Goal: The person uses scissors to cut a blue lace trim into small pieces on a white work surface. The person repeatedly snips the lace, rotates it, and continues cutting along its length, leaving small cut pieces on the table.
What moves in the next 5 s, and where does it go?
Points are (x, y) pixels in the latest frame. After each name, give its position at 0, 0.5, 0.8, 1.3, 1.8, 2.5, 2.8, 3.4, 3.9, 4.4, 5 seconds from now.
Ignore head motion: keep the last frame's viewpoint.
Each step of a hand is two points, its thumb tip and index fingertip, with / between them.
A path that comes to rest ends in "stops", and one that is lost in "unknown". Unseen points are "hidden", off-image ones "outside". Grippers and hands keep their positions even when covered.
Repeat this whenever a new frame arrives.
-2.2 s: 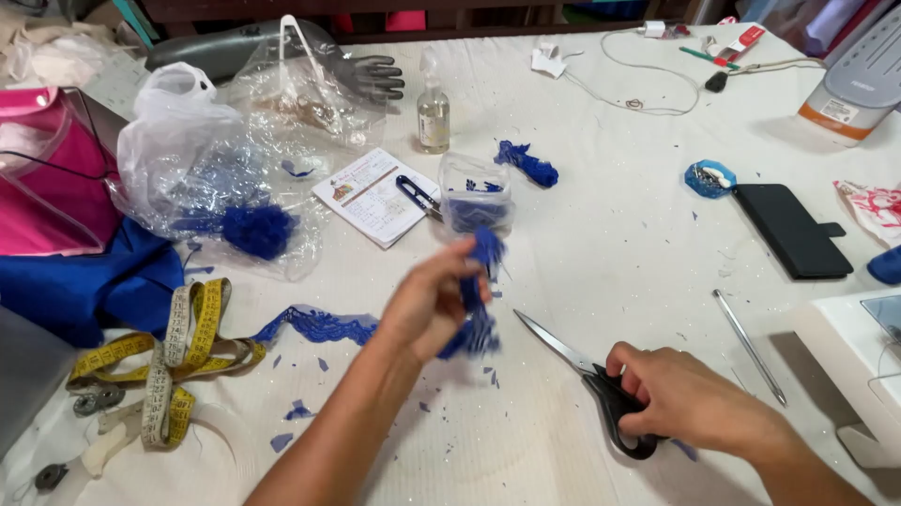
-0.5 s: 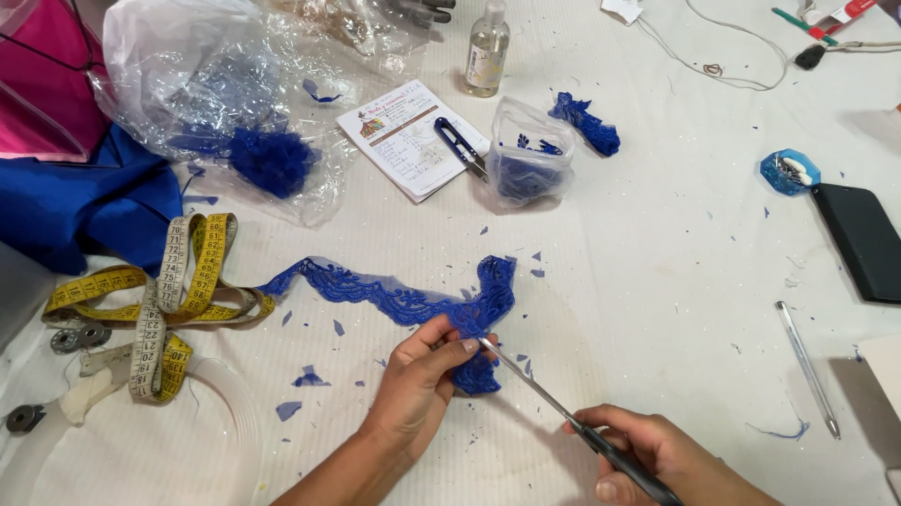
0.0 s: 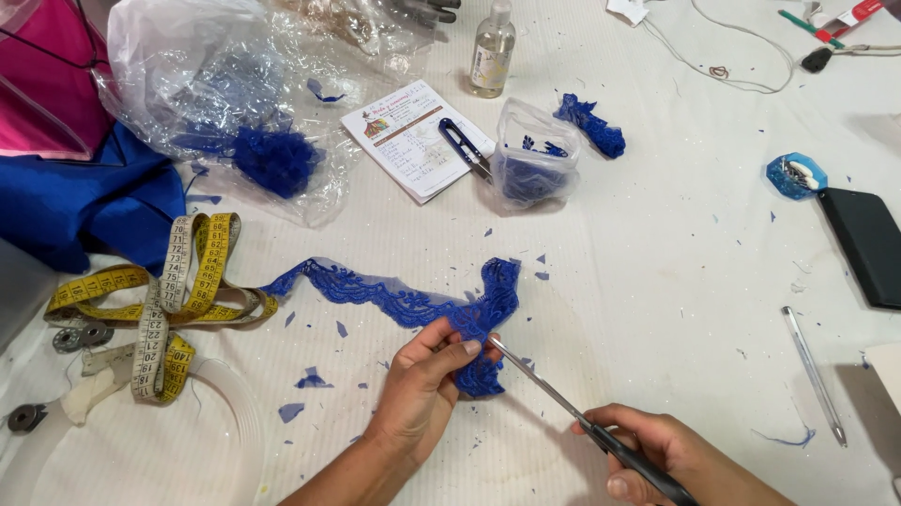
left hand: (479, 345)/(479, 326) (487, 349)/(475, 345) (490, 350)/(484, 336) (491, 350)/(484, 340) (466, 336)/(473, 321) (479, 343)/(479, 324) (478, 342)/(478, 325) (480, 345)/(477, 320) (480, 344)/(476, 315) (476, 342)/(469, 320) (484, 354)/(488, 333)
right hand: (594, 466)/(569, 434) (592, 471)/(564, 425) (587, 474)/(562, 422) (586, 468)/(563, 425) (588, 476)/(564, 433) (593, 484)/(566, 433) (592, 482)/(568, 427) (586, 486)/(563, 429) (580, 492)/(557, 429) (582, 491)/(559, 430) (607, 463)/(577, 420)

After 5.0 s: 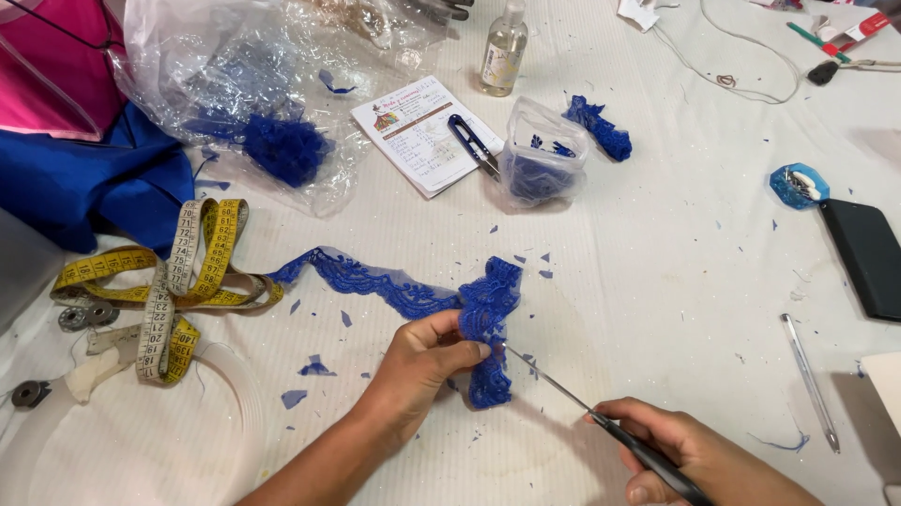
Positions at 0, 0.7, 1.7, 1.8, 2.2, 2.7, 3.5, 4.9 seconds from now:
black-handled scissors: (594, 415) (584, 417) (593, 421) (604, 401) (555, 296) (496, 259) (428, 291) (553, 378)
long blue lace trim strip: (474, 305) (472, 305) (471, 307) (470, 307) (480, 308) (476, 307) (446, 325) (449, 302)
left hand: (488, 350)/(492, 329) (490, 349)/(492, 332) (482, 341)/(486, 320) (482, 341)/(482, 324) (500, 354)/(495, 331) (516, 377)/(500, 350) (491, 366)/(499, 368) (461, 307)/(458, 314)
right hand: (607, 461)/(576, 419) (593, 475)/(570, 428) (611, 492)/(584, 426) (621, 474)/(591, 406) (534, 368)/(540, 298) (486, 316)/(481, 273) (450, 352)/(427, 287) (564, 444)/(547, 385)

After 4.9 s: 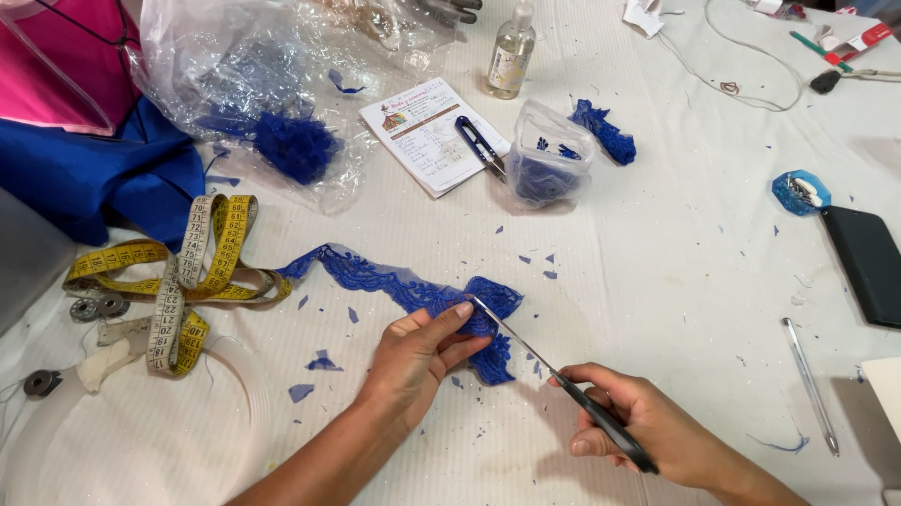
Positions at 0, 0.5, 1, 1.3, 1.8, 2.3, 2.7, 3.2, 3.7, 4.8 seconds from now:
black-handled scissors: (558, 377) (558, 375) (561, 374) (561, 375) (557, 373) (575, 363) (586, 390) (579, 392) (577, 391) (589, 405)
left hand: (468, 305)/(465, 312) (468, 306)/(463, 312) (470, 306)/(463, 312) (472, 308)/(465, 318) (474, 309)/(466, 319) (471, 305)/(471, 307) (482, 323)/(476, 345) (478, 321)/(475, 340) (478, 317)/(469, 337) (481, 338)/(479, 357)
right hand: (568, 442)/(551, 384) (567, 442)/(551, 384) (571, 442)/(551, 383) (570, 445)/(551, 383) (568, 441)/(551, 381) (591, 437)/(565, 371) (624, 457)/(581, 393) (616, 464)/(577, 399) (609, 462)/(574, 398) (633, 479)/(586, 409)

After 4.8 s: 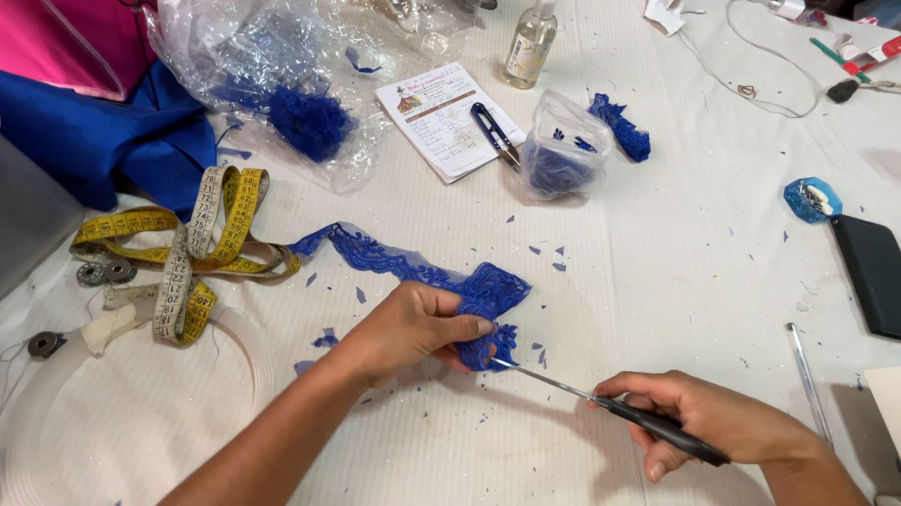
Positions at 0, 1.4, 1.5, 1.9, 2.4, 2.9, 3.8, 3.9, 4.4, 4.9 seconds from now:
black-handled scissors: (593, 398) (581, 425) (581, 425) (594, 422) (586, 376) (579, 384) (586, 392) (599, 399) (585, 416) (581, 420)
left hand: (491, 325)/(488, 344) (484, 384)/(447, 390) (485, 385)/(453, 392) (489, 344)/(488, 358) (479, 299)/(485, 322) (483, 321)/(479, 344) (483, 324)/(481, 342) (481, 332)/(481, 354) (473, 381)/(468, 406) (471, 384)/(457, 410)
right hand: (634, 472)/(589, 403) (628, 500)/(574, 426) (627, 501)/(573, 427) (643, 500)/(584, 422) (620, 438)/(585, 377) (613, 459)/(576, 390) (624, 468)/(583, 393) (643, 476)/(594, 398) (630, 485)/(576, 415) (622, 494)/(573, 421)

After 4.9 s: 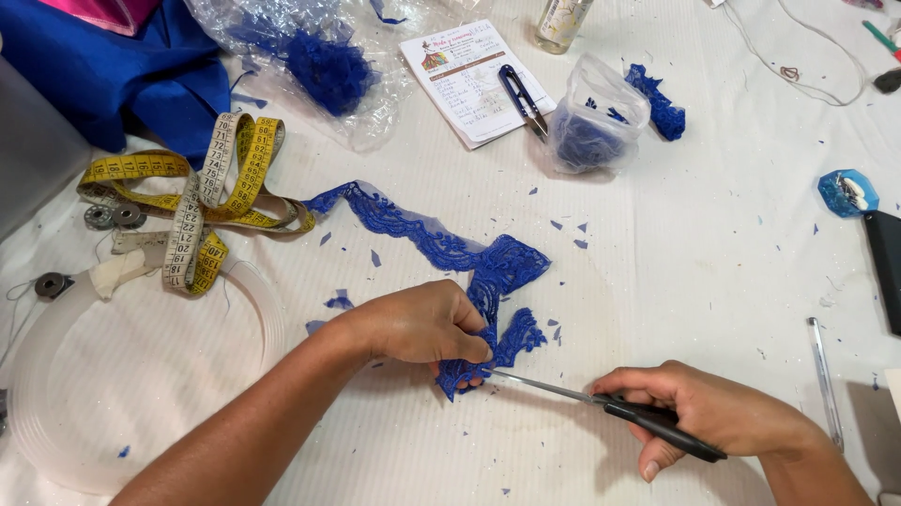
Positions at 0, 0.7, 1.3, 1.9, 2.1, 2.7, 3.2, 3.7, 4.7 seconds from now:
black-handled scissors: (593, 399) (592, 398) (599, 402) (600, 346) (597, 346) (591, 346) (589, 346) (592, 347) (602, 406)
left hand: (487, 356)/(472, 381) (488, 355)/(474, 379) (494, 332)/(491, 357) (506, 264)/(515, 280) (505, 264)/(511, 280) (504, 267)/(511, 286) (506, 268)/(518, 285) (505, 268)/(518, 285) (498, 361)/(484, 384)
right hand: (631, 475)/(584, 400) (630, 473)/(584, 399) (641, 478)/(591, 401) (620, 418)/(590, 352) (616, 417)/(588, 352) (606, 416)/(583, 349) (605, 415)/(582, 350) (605, 414)/(582, 351) (650, 483)/(589, 402)

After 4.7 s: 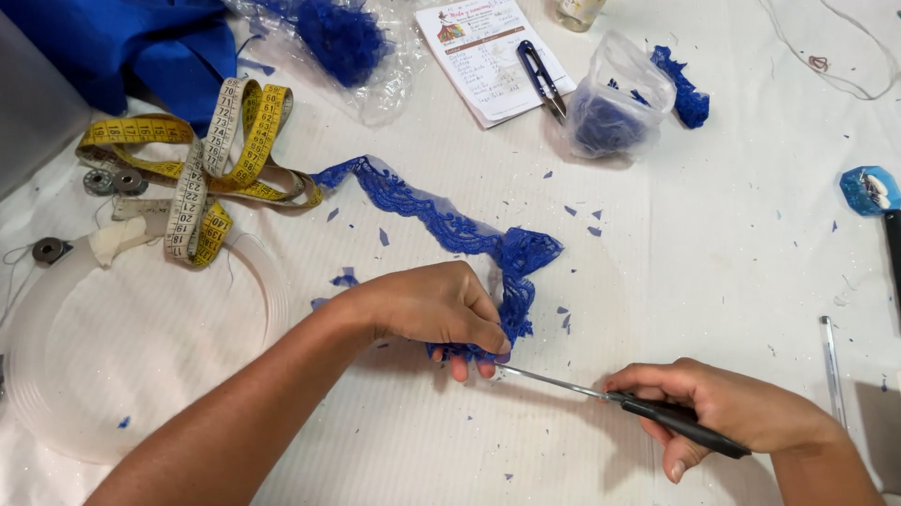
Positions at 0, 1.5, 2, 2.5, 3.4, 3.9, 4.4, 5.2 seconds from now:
black-handled scissors: (608, 396) (592, 399) (592, 398) (611, 381) (591, 338) (587, 340) (587, 341) (582, 351)
left hand: (508, 348)/(492, 371) (502, 354)/(487, 377) (503, 354)/(488, 374) (525, 271)/(524, 288) (530, 274)/(525, 235) (533, 282)/(507, 233) (533, 284)/(520, 237) (523, 273)/(508, 275)
right hand: (654, 475)/(594, 392) (629, 477)/(581, 397) (627, 478)/(582, 398) (650, 450)/(600, 377) (600, 395)/(570, 342) (592, 401)/(567, 346) (590, 403)/(568, 346) (586, 413)/(563, 355)

